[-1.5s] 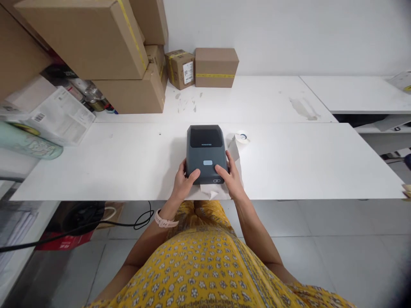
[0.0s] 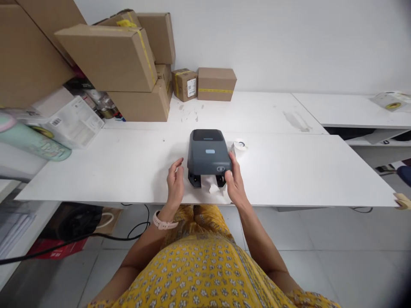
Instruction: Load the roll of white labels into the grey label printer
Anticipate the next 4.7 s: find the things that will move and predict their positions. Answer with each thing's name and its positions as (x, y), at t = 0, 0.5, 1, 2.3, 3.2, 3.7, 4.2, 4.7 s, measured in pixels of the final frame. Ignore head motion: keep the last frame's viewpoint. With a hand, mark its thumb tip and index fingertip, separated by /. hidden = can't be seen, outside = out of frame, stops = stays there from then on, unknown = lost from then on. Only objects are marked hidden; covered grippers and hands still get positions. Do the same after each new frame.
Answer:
grey label printer: (209, 156) (207, 142) (207, 140) (206, 138) stops
large white label roll: (240, 147) (240, 147) (240, 147) (240, 147) (203, 153) stops
small white label roll: hidden (206, 162) (205, 161) (254, 167) stops
left hand: (181, 166)/(182, 159) (202, 155)/(190, 143) (199, 160)/(191, 143) (192, 160)/(189, 143) stops
right hand: (227, 171)/(229, 152) (219, 100)/(234, 78) (205, 160)/(199, 164) (251, 157)/(251, 141) (203, 163)/(199, 148) (199, 163)/(198, 147) (203, 187)/(194, 175) (201, 189)/(194, 174)

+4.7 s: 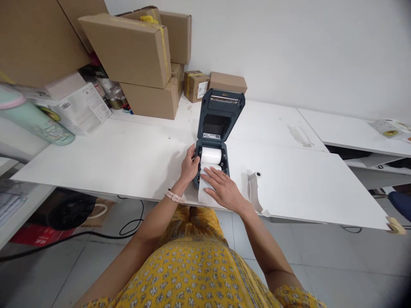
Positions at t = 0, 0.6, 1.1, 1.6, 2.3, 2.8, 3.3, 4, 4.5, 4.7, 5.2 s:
grey label printer: (214, 139) (214, 140) (215, 145) (213, 161) (213, 161) (213, 161) (212, 162) (213, 161) (214, 163) (214, 162) (216, 153)
left hand: (198, 157)/(195, 144) (209, 179)/(194, 160) (208, 184)/(193, 165) (198, 172)/(193, 162) (203, 172)/(196, 163) (203, 174)/(196, 164) (213, 196)/(205, 207) (187, 179)/(190, 180) (193, 173)/(192, 162) (195, 177)/(191, 164) (189, 152)/(195, 143)
right hand: (205, 190)/(199, 175) (227, 170)/(220, 158) (253, 113)/(238, 105) unknown

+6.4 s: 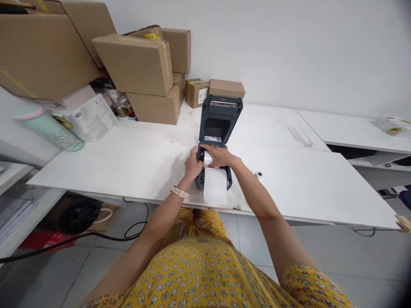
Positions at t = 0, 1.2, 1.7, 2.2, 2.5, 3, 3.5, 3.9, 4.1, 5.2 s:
large white label roll: (211, 158) (241, 157) stops
small white label roll: (258, 175) (258, 175) (229, 155) (211, 163) (209, 161) (210, 161) (212, 162) stops
left hand: (200, 163)/(196, 146) (200, 163)/(200, 147) (200, 163)/(200, 147) (200, 163)/(199, 148) (200, 163)/(199, 148) (201, 163)/(200, 148) (203, 162)/(200, 148) (204, 162)/(201, 147) (204, 162)/(201, 147) (213, 184)/(195, 165)
right hand: (210, 166)/(201, 145) (260, 179)/(254, 168) (229, 161)/(221, 151) (209, 165)/(206, 160) (211, 167)/(205, 163) (212, 183)/(206, 177) (209, 185)/(207, 178) (210, 187)/(207, 179) (211, 187)/(208, 180) (247, 114)/(250, 102)

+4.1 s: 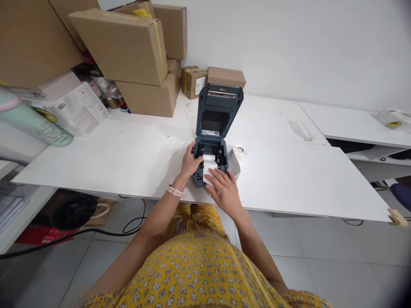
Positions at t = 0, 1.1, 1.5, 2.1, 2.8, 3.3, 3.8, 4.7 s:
grey label printer: (213, 137) (213, 138) (213, 139) (216, 152) (214, 158) stops
left hand: (201, 158)/(197, 142) (210, 181)/(191, 161) (212, 189)/(197, 165) (212, 185)/(216, 186) (213, 190)/(211, 174) (211, 190)/(211, 175) (216, 187)/(216, 202) (188, 179)/(192, 185)
right hand: (207, 185)/(204, 177) (248, 106)/(251, 92) (246, 96)/(235, 90) (242, 149)/(234, 133) (225, 179)/(220, 168) (226, 176)/(220, 169) (225, 176)/(220, 170) (215, 164)/(230, 148)

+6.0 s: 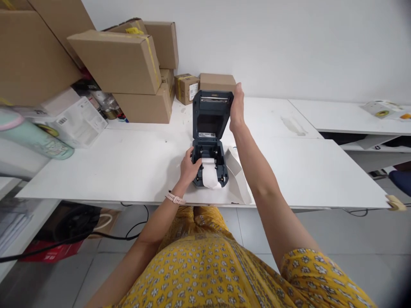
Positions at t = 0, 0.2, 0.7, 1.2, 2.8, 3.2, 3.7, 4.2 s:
large white label roll: (234, 151) (234, 151) (234, 151) hidden hidden (206, 150) (207, 156) (209, 156)
small white label roll: (208, 161) (208, 161) (207, 160) (272, 150) (255, 171) stops
right hand: (239, 91)/(233, 80) (225, 119)/(219, 113) (207, 159)/(200, 159) (268, 150)/(258, 140) unknown

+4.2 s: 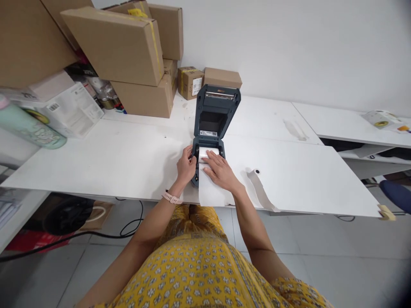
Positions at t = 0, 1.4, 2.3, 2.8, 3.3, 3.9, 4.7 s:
grey label printer: (211, 137) (211, 138) (211, 139) (211, 157) stops
left hand: (193, 158)/(193, 146) (195, 156)/(194, 147) (206, 184)/(189, 166) (205, 188)/(190, 167) (200, 168)/(194, 160) (202, 169)/(194, 160) (210, 194)/(202, 201)
right hand: (204, 169)/(201, 159) (205, 184)/(201, 172) (252, 87)/(236, 83) (229, 161)/(221, 157) (221, 172)/(227, 159) (221, 172)/(227, 161) (223, 173)/(220, 161)

